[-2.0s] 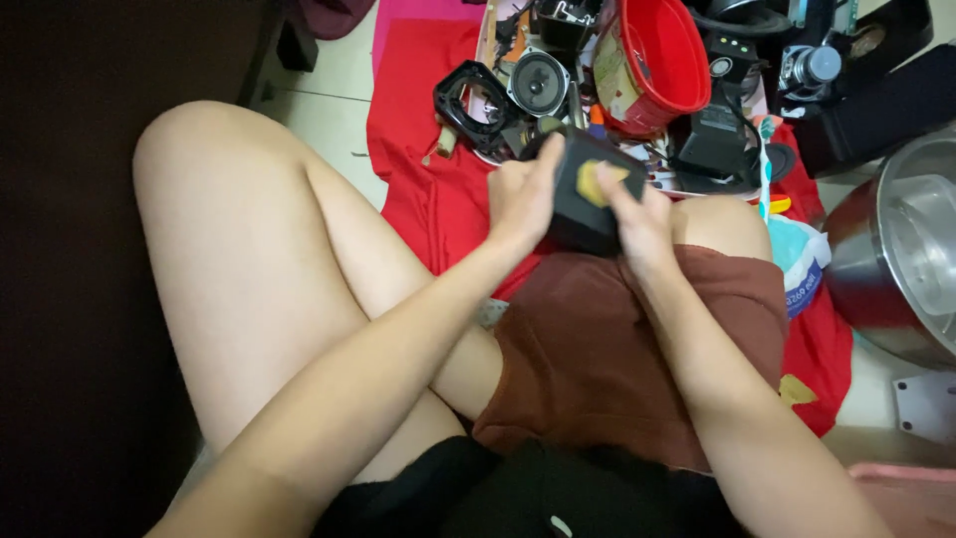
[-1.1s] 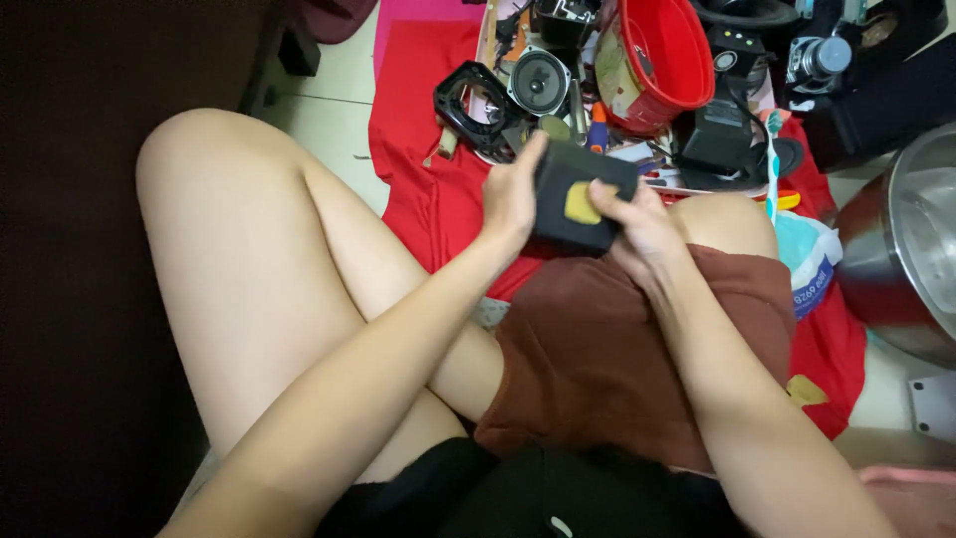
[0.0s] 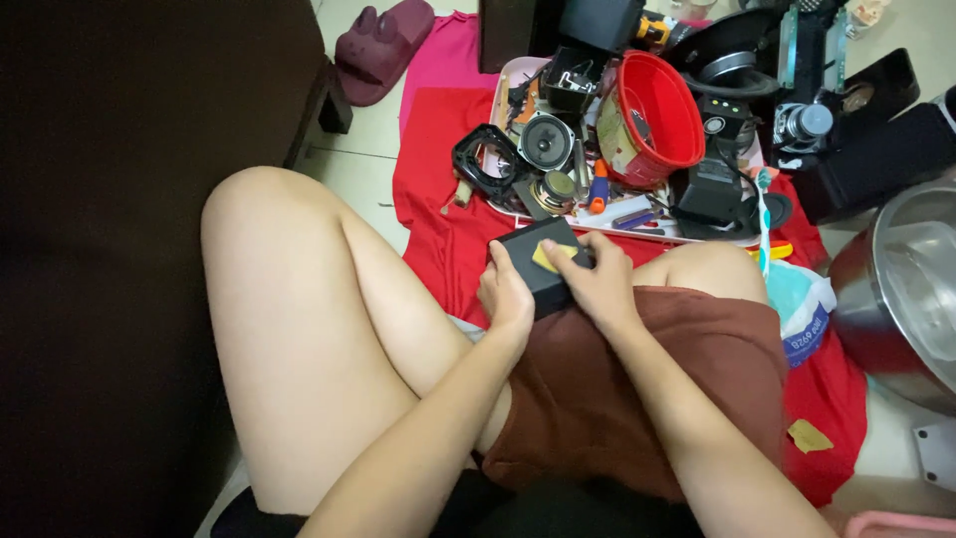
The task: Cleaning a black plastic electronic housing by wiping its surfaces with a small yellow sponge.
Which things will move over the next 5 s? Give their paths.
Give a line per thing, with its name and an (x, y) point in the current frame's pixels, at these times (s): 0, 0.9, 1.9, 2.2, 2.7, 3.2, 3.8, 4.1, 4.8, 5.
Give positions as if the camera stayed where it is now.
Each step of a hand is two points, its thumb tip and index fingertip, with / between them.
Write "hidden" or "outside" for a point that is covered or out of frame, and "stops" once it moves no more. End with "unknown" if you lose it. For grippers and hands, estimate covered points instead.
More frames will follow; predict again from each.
black plastic speaker housing: (542, 266) (543, 263) (541, 254) (541, 257) (529, 257) (525, 251) (511, 261) (544, 259) (561, 268) (561, 266)
small yellow sponge pad with dark back: (553, 256) (555, 255) (537, 265) (540, 260) (563, 241) (573, 223) (573, 222) (573, 219) (536, 247) (544, 230)
left hand: (493, 241)/(512, 258) (497, 241)/(513, 262) (493, 235)/(513, 257) (497, 235)/(515, 258) (524, 237)/(525, 270) (545, 268)/(511, 279) (532, 297)/(521, 265) (536, 311)/(541, 278) (564, 330)/(520, 237) (557, 324)/(518, 239)
right hand: (547, 250)/(568, 248) (560, 251)/(576, 245) (523, 260)/(560, 238) (527, 254)/(562, 240) (558, 227)/(567, 231) (585, 213)/(586, 217) (579, 218)/(584, 215) (577, 213)/(586, 214) (533, 247)/(557, 223) (542, 226)/(555, 223)

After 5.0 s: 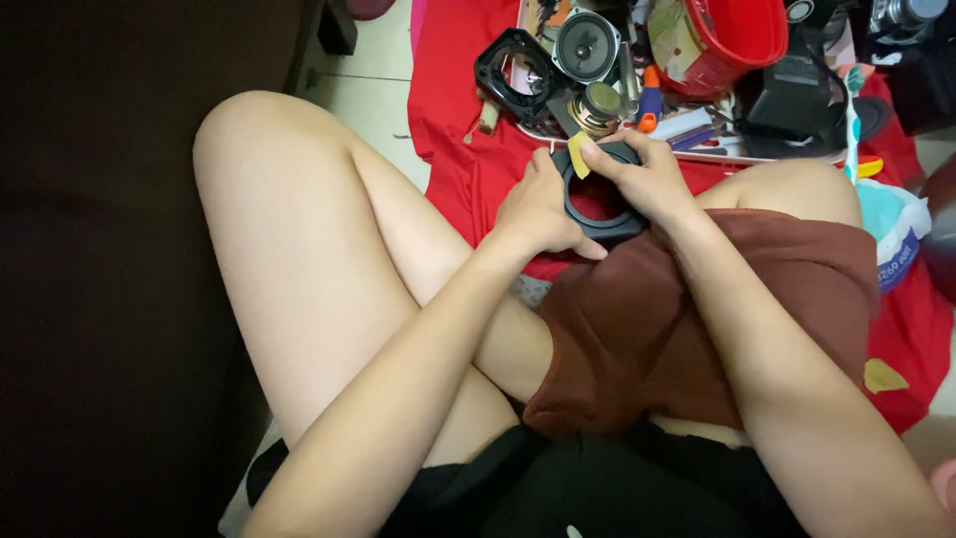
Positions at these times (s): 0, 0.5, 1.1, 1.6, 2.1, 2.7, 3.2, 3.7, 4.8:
small yellow sponge pad with dark back: (580, 154) (567, 167) (637, 148) (632, 198) (603, 217) (590, 215) (588, 221) (607, 227) hidden
left hand: (597, 261)/(550, 167) (577, 263)/(528, 169) (585, 252)/(533, 171) (589, 255)/(545, 137) (578, 258)/(546, 145) (577, 260)/(547, 141) (577, 261)/(550, 145) (567, 262)/(550, 140) (600, 216)/(597, 207)
right hand: (577, 148)/(592, 144) (565, 174)/(594, 148) (634, 144)/(652, 138) (634, 200)/(648, 187) (600, 213)/(603, 201) (598, 211)/(598, 195) (584, 227)/(587, 215) (586, 255)/(593, 224) (607, 161)/(593, 209)

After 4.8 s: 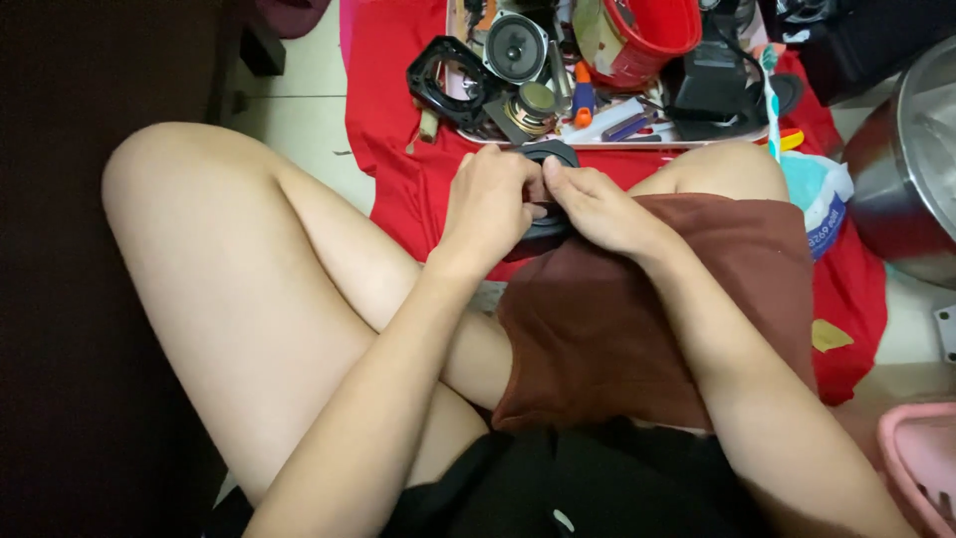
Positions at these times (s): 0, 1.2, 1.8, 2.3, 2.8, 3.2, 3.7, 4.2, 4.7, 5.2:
black plastic speaker housing: (535, 196) (525, 189) (533, 197) (532, 232) (499, 253) (497, 257) (506, 247) (541, 211) (519, 233) (513, 184)
small yellow sponge pad with dark back: hidden (531, 227) (505, 207) (513, 221) hidden hidden hidden hidden hidden (527, 228)
left hand: (537, 213)/(533, 205) (512, 236)/(508, 155) (481, 248)/(490, 172) (476, 201)/(477, 215) (507, 165)/(484, 191) (549, 227)/(487, 199) (545, 210)/(456, 170) (549, 178)/(472, 199) (522, 114)/(500, 156) (448, 103)/(451, 129)
right hand: (536, 160)/(529, 207) (535, 249)/(541, 213) (498, 218)/(529, 223) (510, 197)/(519, 223) (501, 314)/(495, 282) (472, 323)/(486, 296) (504, 233)/(496, 225) (538, 182)/(545, 168) (541, 284)/(504, 268) (539, 221)/(542, 188)

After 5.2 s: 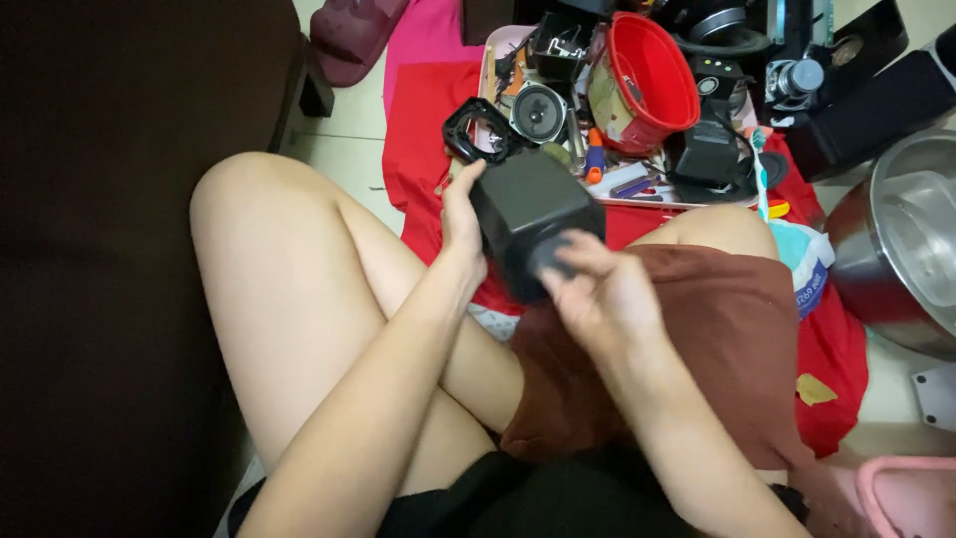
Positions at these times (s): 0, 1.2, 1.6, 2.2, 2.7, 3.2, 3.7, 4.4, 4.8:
black plastic speaker housing: (538, 221) (559, 229) (566, 232) (560, 209) (527, 222) (542, 225) (554, 243) stops
small yellow sponge pad with dark back: (550, 259) (608, 251) (602, 281) (681, 181) (599, 215) (587, 223) (558, 229) (547, 248) (557, 270)
left hand: (487, 147)/(486, 170) (531, 173)/(527, 200) (587, 216)/(566, 219) (569, 239)/(567, 209) (523, 195)/(510, 196) (527, 173)/(533, 203) (521, 183)/(539, 214) stops
right hand: (560, 253)/(565, 224) (629, 242)/(616, 233) (613, 262)/(598, 252) (702, 171)/(700, 162) (590, 216)/(606, 177) (583, 223)/(599, 212) (540, 237)/(553, 220) (549, 245)/(563, 239) (557, 269)/(575, 260)

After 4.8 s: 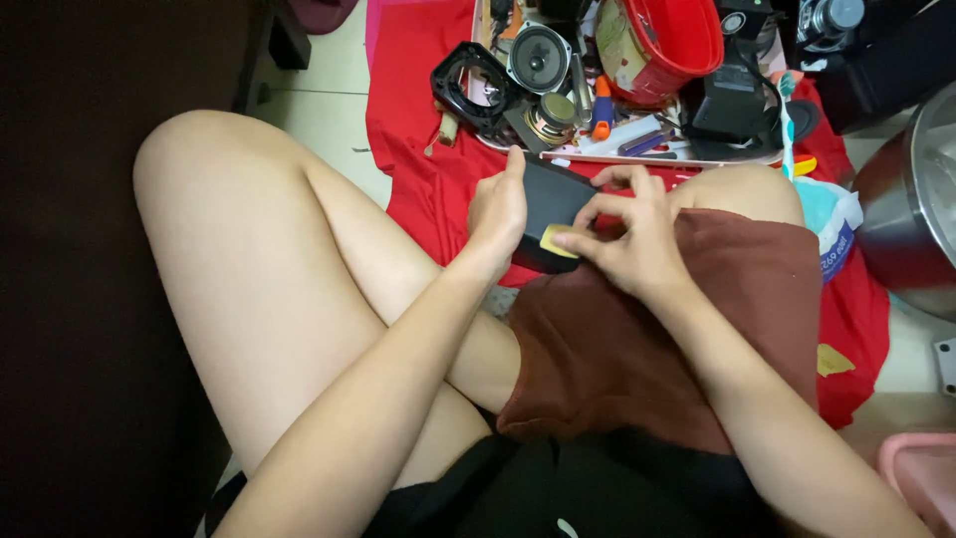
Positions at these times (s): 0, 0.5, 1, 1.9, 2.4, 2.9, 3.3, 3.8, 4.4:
black plastic speaker housing: (554, 215) (551, 217) (551, 218) (548, 213) (540, 219) (558, 159) (555, 196) stops
small yellow sponge pad with dark back: (562, 241) (597, 201) (578, 219) (569, 208) (581, 195) (594, 177) (576, 193) (562, 211) (587, 190)
left hand: (517, 148)/(535, 180) (525, 148)/(534, 182) (526, 151)/(534, 184) (526, 137)/(532, 184) (520, 159)/(526, 197) (575, 195)/(578, 172) (561, 154)/(542, 183) (532, 152)/(531, 175) (507, 149)/(530, 181)
right hand: (561, 240)/(580, 229) (598, 204)/(615, 196) (582, 219)/(584, 203) (576, 212)/(575, 197) (588, 197)/(590, 182) (597, 178)/(603, 171) (577, 191)/(584, 182) (563, 209)/(571, 203) (588, 182)/(598, 179)

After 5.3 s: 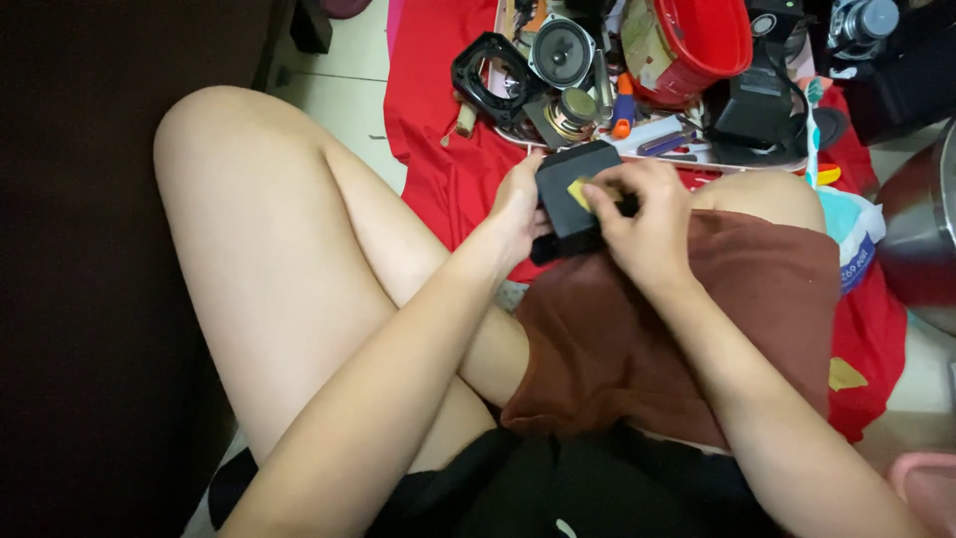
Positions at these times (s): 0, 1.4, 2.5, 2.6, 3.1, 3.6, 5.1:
small yellow sponge pad with dark back: (583, 193) (613, 202) (595, 182) (594, 187) (587, 204) (580, 216) (571, 206)
left hand: (538, 144)/(552, 170) (585, 239)/(550, 248) (590, 219)/(539, 204) (589, 212)/(537, 202) (587, 219)/(540, 214) (564, 236)/(539, 220) (577, 212)/(544, 221)
right hand: (585, 191)/(594, 186) (601, 191)/(611, 189) (584, 171)/(617, 174) (574, 181)/(607, 176) (563, 206)/(601, 191) (592, 215)/(600, 180) (586, 200)/(605, 177)

